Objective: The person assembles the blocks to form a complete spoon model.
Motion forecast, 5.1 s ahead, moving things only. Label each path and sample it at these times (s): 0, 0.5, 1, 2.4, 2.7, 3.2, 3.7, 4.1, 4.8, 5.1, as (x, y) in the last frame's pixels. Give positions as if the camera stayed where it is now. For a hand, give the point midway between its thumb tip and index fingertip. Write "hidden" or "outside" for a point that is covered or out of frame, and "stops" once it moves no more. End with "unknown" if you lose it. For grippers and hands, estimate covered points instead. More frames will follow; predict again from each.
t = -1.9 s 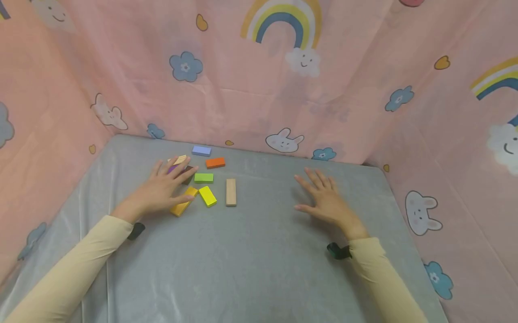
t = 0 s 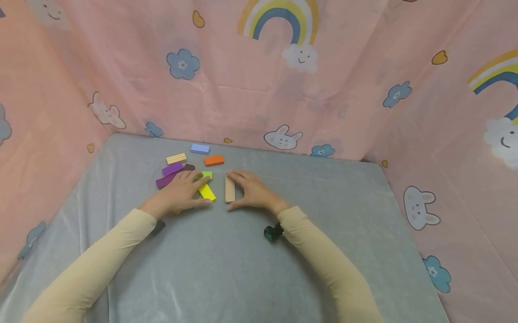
plain wooden block: (230, 189) (230, 189) (230, 189) (273, 201) (274, 205) (275, 208) stops
right hand: (235, 190) (234, 188) (236, 187) (278, 201) (280, 204) (281, 207) (281, 207) (281, 208) (284, 217) (283, 221)

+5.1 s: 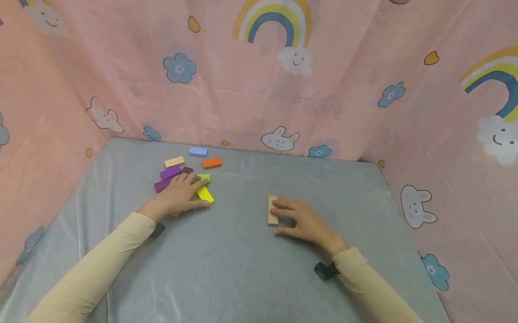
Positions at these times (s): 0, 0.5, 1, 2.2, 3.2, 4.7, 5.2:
lime green block: (205, 178) (205, 178) (205, 178) (201, 178) (235, 181) (273, 192) (273, 193)
left hand: (217, 192) (217, 190) (213, 186) (204, 179) (239, 180) (275, 191) (275, 193)

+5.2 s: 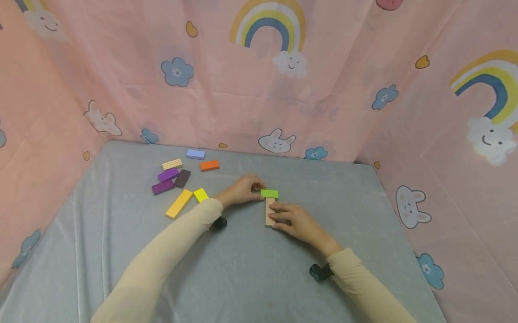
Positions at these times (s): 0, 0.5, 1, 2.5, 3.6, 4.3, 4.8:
left hand: (272, 194) (272, 195) (272, 194) (188, 203) (185, 208) (182, 205) (183, 201)

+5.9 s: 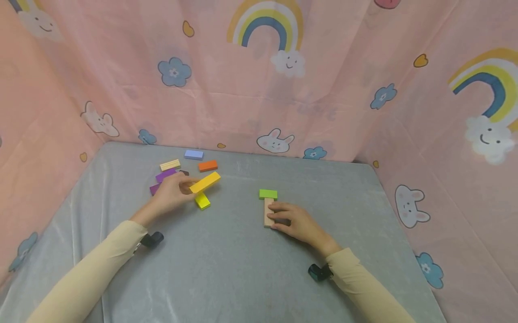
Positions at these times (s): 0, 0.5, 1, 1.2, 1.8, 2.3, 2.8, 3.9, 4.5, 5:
long golden-orange block: (205, 183) (223, 180) (241, 178) (247, 177) (264, 182) (269, 183) stops
left hand: (207, 188) (223, 184) (241, 180) (247, 180) (263, 180) (268, 180) (268, 181) stops

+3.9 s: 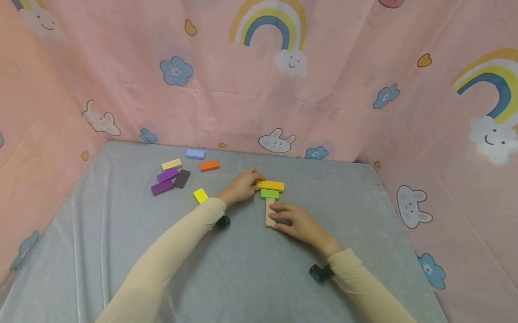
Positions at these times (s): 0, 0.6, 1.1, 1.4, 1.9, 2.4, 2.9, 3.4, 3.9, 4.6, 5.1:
bright yellow block: (201, 196) (201, 196) (201, 196) (201, 196) (201, 196) (201, 196) (201, 196) (205, 200) (204, 198) (211, 200) (231, 209)
left hand: (270, 183) (270, 184) (270, 184) (270, 185) (268, 184) (243, 170) (217, 187) (214, 195) (213, 197) (220, 200) (240, 209)

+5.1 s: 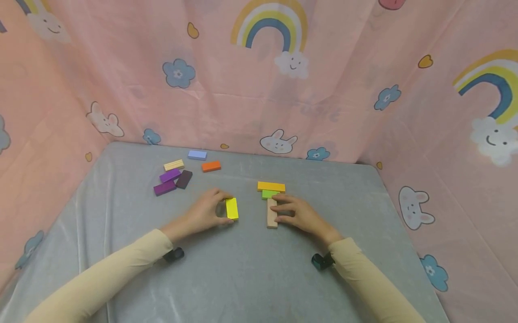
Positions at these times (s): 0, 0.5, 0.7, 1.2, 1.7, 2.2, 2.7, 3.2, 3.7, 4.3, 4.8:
bright yellow block: (232, 209) (255, 230) (262, 235) (272, 242) stops
left hand: (241, 210) (263, 229) (270, 235) (280, 241) (282, 241) (281, 240) (281, 239) (281, 239) (278, 232) (220, 183) (195, 179)

